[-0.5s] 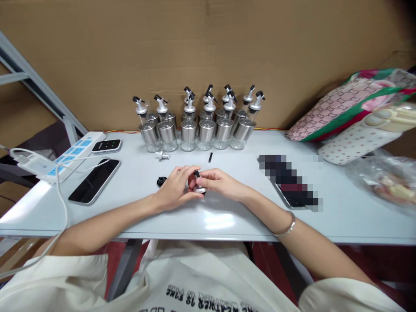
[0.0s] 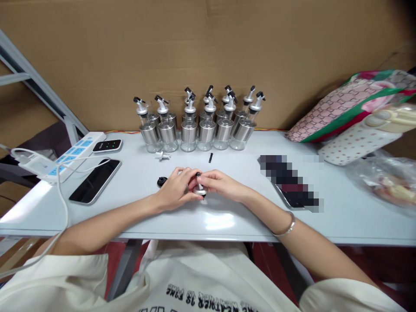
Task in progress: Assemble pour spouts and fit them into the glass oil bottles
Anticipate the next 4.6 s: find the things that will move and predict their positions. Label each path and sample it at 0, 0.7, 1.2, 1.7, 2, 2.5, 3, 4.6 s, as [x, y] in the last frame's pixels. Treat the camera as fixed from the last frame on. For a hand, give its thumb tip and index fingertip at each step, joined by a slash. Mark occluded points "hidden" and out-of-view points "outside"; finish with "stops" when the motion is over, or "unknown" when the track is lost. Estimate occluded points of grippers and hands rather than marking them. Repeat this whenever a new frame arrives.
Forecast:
assembled silver and black pour spout: [201, 186] [200, 189] [199, 189] [223, 169] [227, 169] [230, 166] [224, 159] [206, 160]
glass oil bottle with steel sleeve: [155, 125] [155, 125] [155, 125] [154, 126] [153, 127] [149, 113] [179, 108] [202, 193]
left hand: [204, 199]/[202, 175] [203, 203]/[202, 175] [203, 203]/[200, 177] [153, 94]/[154, 87] [152, 98]/[151, 97] [152, 83]/[143, 76] unknown
right hand: [197, 178]/[189, 189] [196, 184]/[193, 192] [194, 185]/[192, 191] [218, 153]/[225, 169] [220, 154]/[228, 170] [225, 149]/[231, 166] [232, 139]/[223, 157] [202, 138]/[192, 135]

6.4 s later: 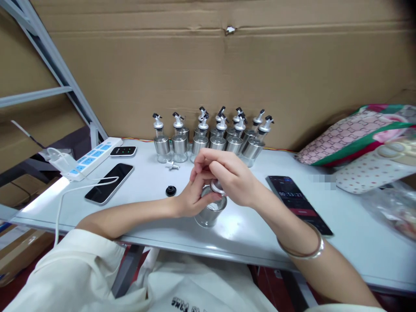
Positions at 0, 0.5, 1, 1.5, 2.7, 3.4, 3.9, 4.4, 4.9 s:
assembled silver and black pour spout: [218, 184] [148, 94] [156, 113] [159, 122] stops
glass oil bottle with steel sleeve: [209, 208] [161, 145] [163, 146] [163, 147] [167, 146] stops
steel-sleeved glass oil bottle with spout: [162, 147] [166, 143] [170, 139] [172, 136] stops
silver spout body: [172, 166] [172, 166] [172, 166] [172, 166] [178, 163] [211, 189] [214, 197] [212, 191] [213, 192]
left hand: [220, 197]/[220, 182] [156, 114]/[149, 105] unknown
right hand: [210, 167]/[204, 175] [230, 145]/[230, 141] [241, 147]/[242, 145] [240, 149]/[240, 147] [235, 155]/[238, 149] [230, 186]/[225, 185] [227, 183]/[224, 186] [220, 185]/[217, 185] [218, 192]/[219, 182]

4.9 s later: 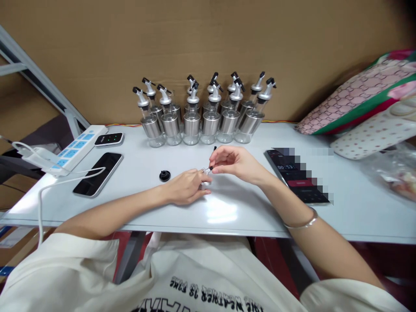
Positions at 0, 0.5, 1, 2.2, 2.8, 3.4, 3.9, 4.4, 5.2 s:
silver spout body: [206, 173] [207, 175] [209, 163] [214, 153] [214, 153] [215, 157] [212, 160] [209, 170] [210, 172]
round black stopper: [164, 176] [164, 176] hidden [205, 166] [202, 160] [206, 164] [208, 165] [205, 174] [205, 176]
tiny black spout cap: [211, 168] [210, 172] [216, 156] [222, 149] [222, 151] hidden hidden hidden hidden
left hand: [211, 193]/[209, 184] [210, 195]/[209, 185] [196, 181]/[193, 162] [200, 174]/[201, 172] [200, 169]/[196, 167] [199, 170]/[201, 170] [200, 170]/[208, 163] [204, 183]/[212, 161] [205, 184]/[215, 169]
right hand: [212, 173]/[213, 162] [211, 177]/[211, 164] [215, 162]/[218, 152] [222, 149]/[224, 139] [222, 155]/[222, 140] [219, 154]/[220, 141] [214, 156]/[212, 156] [210, 163]/[210, 165] [210, 166]/[212, 165]

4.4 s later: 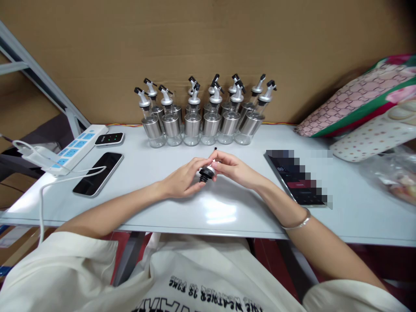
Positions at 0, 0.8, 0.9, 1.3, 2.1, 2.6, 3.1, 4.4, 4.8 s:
silver spout body: [210, 171] [211, 173] [211, 173] [210, 172] [206, 161] [205, 164] [204, 165] [202, 171] [201, 164]
round black stopper: [205, 175] [206, 177] [206, 177] [206, 176] [204, 165] [203, 168] [202, 168] [202, 176] [201, 170]
left hand: [204, 184]/[213, 162] [205, 185]/[215, 170] [205, 184]/[215, 171] [205, 181]/[214, 170] [201, 169]/[204, 159] [203, 172]/[198, 171] [202, 174]/[195, 178] [198, 181]/[191, 181] [197, 172]/[198, 166]
right hand: [211, 164]/[210, 166] [211, 167]/[212, 166] [211, 168]/[213, 167] [209, 167]/[212, 167] [206, 170]/[205, 163] [206, 170]/[204, 163] [206, 173]/[202, 164] [204, 182]/[203, 175] [204, 176]/[202, 166]

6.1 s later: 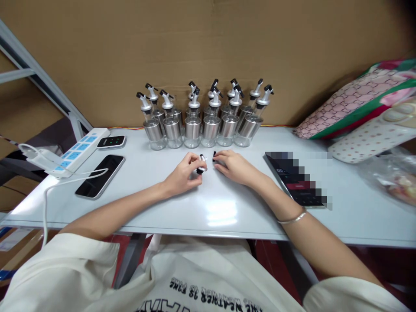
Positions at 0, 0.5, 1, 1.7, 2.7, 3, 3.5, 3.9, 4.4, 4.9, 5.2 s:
silver spout body: [202, 164] [210, 171] [211, 170] [209, 166] [210, 166] [210, 166] [210, 168] [209, 170] [208, 170] [208, 167] [208, 166]
round black stopper: [200, 172] [207, 180] [207, 179] [207, 176] [206, 175] [207, 176] [207, 177] [206, 180] [205, 180] [206, 174] [206, 174]
thin black spout lever: [214, 155] [220, 164] [218, 163] [212, 159] [212, 160] [212, 161] [213, 162] [213, 163] [212, 164] [210, 161] [209, 160]
tiny black spout cap: [202, 156] [209, 165] [211, 164] hidden hidden hidden hidden hidden hidden hidden hidden
left hand: [199, 175]/[206, 170] [208, 185]/[214, 177] [207, 184]/[214, 175] [207, 181]/[212, 172] [207, 180]/[210, 170] [207, 181]/[210, 170] [208, 183]/[211, 171] [206, 187]/[211, 173] [205, 186]/[212, 173] [208, 181]/[211, 168] [207, 179]/[211, 167]
right hand: [216, 165]/[212, 162] [224, 167]/[224, 167] [228, 167]/[222, 166] [218, 165]/[221, 166] [215, 166]/[220, 168] [214, 166]/[220, 168] [213, 164]/[213, 171] [216, 167]/[214, 171] [214, 168]/[208, 171] [211, 166]/[215, 161] [212, 168]/[214, 161]

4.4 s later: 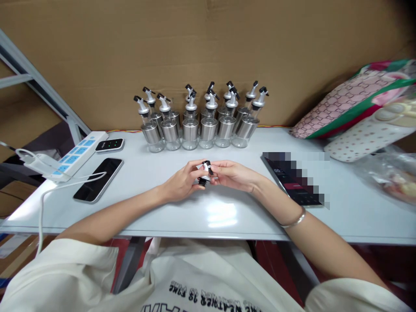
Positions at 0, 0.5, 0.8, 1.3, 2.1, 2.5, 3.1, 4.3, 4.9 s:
thin black spout lever: [209, 166] [207, 162] [207, 161] [210, 154] [209, 157] stops
left hand: [203, 188]/[209, 174] [206, 182]/[208, 169] stops
right hand: [211, 169]/[206, 173] [209, 167]/[212, 162] [209, 170]/[211, 163] [211, 160]/[213, 157] [214, 161]/[212, 158] [213, 163]/[213, 160] [207, 163]/[213, 164] [211, 165]/[215, 164] [210, 163]/[212, 165]

